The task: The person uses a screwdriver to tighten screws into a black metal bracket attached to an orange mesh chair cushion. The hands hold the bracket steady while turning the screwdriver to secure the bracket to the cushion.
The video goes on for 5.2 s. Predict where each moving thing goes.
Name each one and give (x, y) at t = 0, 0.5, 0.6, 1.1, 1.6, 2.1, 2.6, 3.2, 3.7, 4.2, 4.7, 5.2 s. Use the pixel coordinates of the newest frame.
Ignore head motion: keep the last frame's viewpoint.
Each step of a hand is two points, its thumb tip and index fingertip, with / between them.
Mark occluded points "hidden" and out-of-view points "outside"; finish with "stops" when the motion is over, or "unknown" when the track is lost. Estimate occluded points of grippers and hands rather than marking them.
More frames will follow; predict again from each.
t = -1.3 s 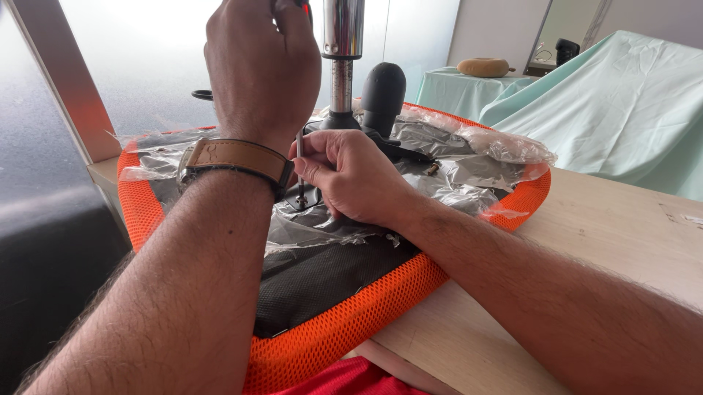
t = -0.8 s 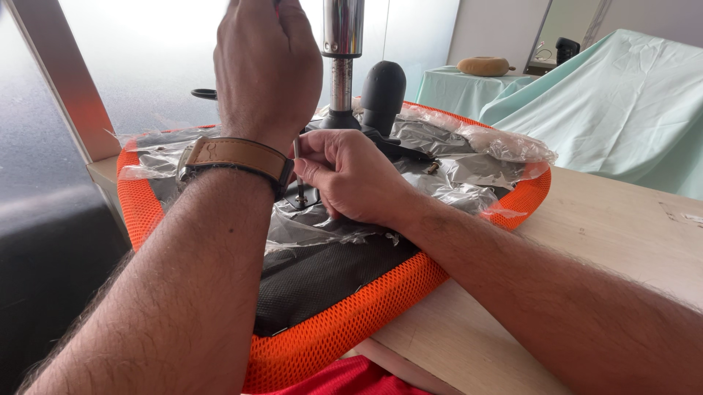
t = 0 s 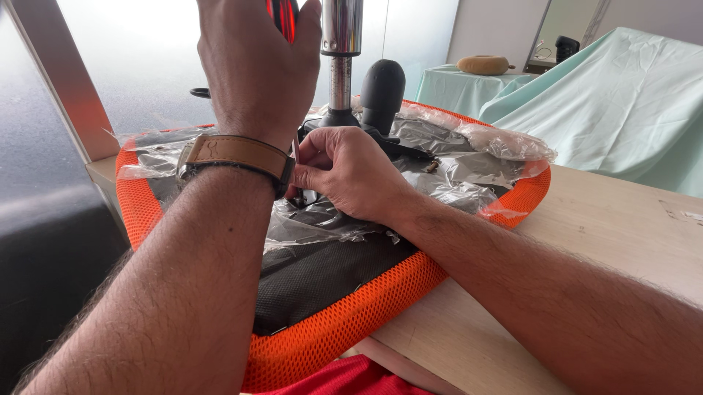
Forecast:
left hand: (311, 4)/outside outside outside/(277, 2) (301, 5)/(281, 20) outside/(280, 10) (343, 27)/(290, 0) (275, 7)/(259, 3) (298, 15)/outside (284, 12)/(274, 11) (312, 25)/(292, 20) (331, 37)/(293, 21) (305, 28)/(285, 27)

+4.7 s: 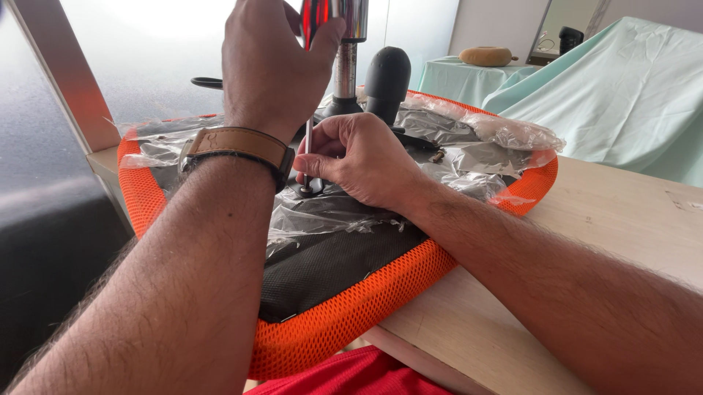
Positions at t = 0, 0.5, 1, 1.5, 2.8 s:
red and black screwdriver: (309, 132) (299, 133) (291, 134) (291, 132) (304, 127)
left hand: (335, 23)/(297, 6) (309, 13)/(288, 13) (302, 9)/(280, 9) (306, 9)/(280, 4) outside/(300, 11)
right hand: (298, 167)/(301, 159) (296, 171)/(301, 163) (310, 176)/(312, 169) (301, 181)/(304, 173) (294, 155)/(298, 148)

